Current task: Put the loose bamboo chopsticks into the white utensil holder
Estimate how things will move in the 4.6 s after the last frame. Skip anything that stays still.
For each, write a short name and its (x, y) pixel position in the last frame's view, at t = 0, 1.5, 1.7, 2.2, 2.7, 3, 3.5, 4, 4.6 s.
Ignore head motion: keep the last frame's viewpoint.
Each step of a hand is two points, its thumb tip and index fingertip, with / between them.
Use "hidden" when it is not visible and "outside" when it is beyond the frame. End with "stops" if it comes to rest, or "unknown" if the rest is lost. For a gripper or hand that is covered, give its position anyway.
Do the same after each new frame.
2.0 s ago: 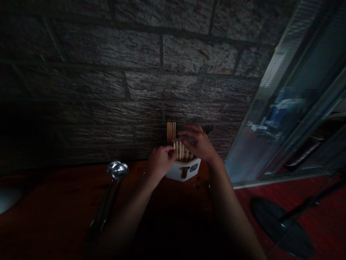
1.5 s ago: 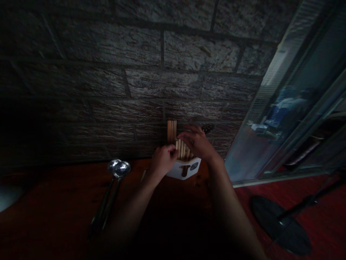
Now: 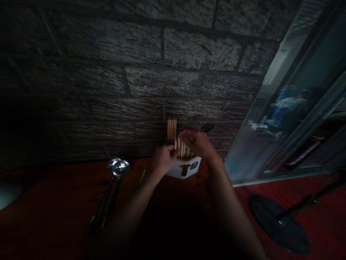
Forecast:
left hand: (179, 149)/(179, 154) (179, 151)/(180, 151) (179, 151)/(180, 151) (180, 152)/(180, 153) (179, 152)/(178, 154) (180, 152)/(179, 151) (179, 151)/(178, 149) (180, 150)/(178, 141) (179, 151)/(181, 148)
right hand: (182, 136)/(178, 137) (186, 139)/(182, 133) (187, 138)/(183, 133) (189, 138)/(185, 131) (191, 139)/(189, 130) (192, 141)/(190, 132) (187, 142)/(186, 130) (187, 140)/(183, 137) (182, 143)/(179, 138)

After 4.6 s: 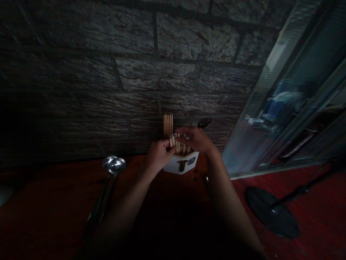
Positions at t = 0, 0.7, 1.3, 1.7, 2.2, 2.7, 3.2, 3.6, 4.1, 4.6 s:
right hand: (178, 139)/(176, 133) (179, 137)/(175, 133) (180, 135)/(179, 134) (180, 135)/(179, 133) (181, 139)/(179, 128) (183, 140)/(182, 126) (180, 138)/(177, 133) (184, 137)/(179, 131) stops

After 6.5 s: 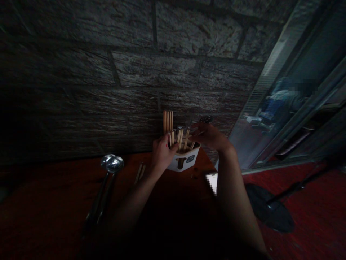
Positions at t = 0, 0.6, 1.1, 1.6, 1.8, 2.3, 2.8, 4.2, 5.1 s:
left hand: (177, 143)/(175, 133) (175, 142)/(174, 134) (176, 144)/(174, 132) (177, 143)/(174, 132) (174, 140)/(172, 138) (172, 141)/(173, 143) (171, 138)/(173, 139) (173, 140)/(174, 139) (174, 141)/(174, 138)
right hand: (190, 139)/(191, 130) (191, 141)/(189, 132) (187, 145)/(190, 145) (186, 140)/(190, 139) (188, 140)/(191, 137) (177, 132)/(172, 126) (176, 130)/(172, 130) (180, 132)/(176, 123) (181, 133)/(175, 124)

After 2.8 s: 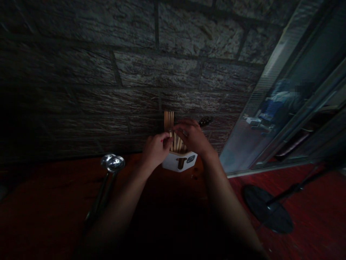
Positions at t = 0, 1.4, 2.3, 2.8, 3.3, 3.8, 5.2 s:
right hand: (177, 130)/(173, 130) (181, 132)/(177, 123) (182, 133)/(176, 124) (181, 132)/(175, 128) (179, 131)/(172, 126) (179, 131)/(173, 128) (181, 131)/(176, 127)

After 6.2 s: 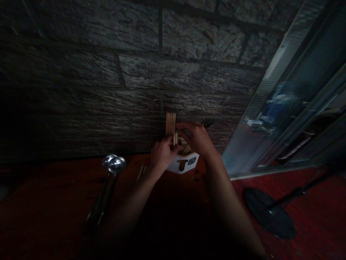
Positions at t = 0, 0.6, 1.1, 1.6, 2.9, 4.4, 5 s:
right hand: (182, 131)/(175, 127) (194, 136)/(193, 135) (192, 135)/(191, 133) (190, 133)/(187, 133) (192, 139)/(192, 139) (180, 143)/(177, 142) (178, 145)/(174, 143)

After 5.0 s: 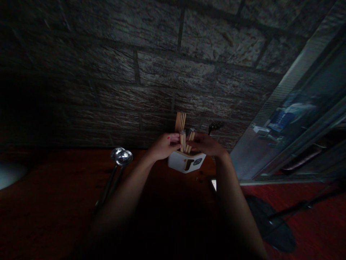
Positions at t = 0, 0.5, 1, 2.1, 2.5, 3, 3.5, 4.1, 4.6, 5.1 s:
left hand: (182, 147)/(188, 140) (184, 143)/(188, 141) (185, 140)/(188, 135) (185, 141)/(188, 139) (185, 141)/(187, 141) (184, 136)/(189, 137) (183, 142)/(188, 141) (183, 141)/(186, 137) (183, 142)/(187, 138) (181, 139)/(185, 136)
right hand: (187, 144)/(182, 142) (185, 146)/(182, 144) (189, 145)/(185, 142) (187, 146)/(183, 139) (187, 148)/(187, 148) (186, 150)/(185, 145) (183, 149)/(181, 147) (185, 153)/(181, 147) (183, 152)/(179, 149) (182, 150)/(179, 146)

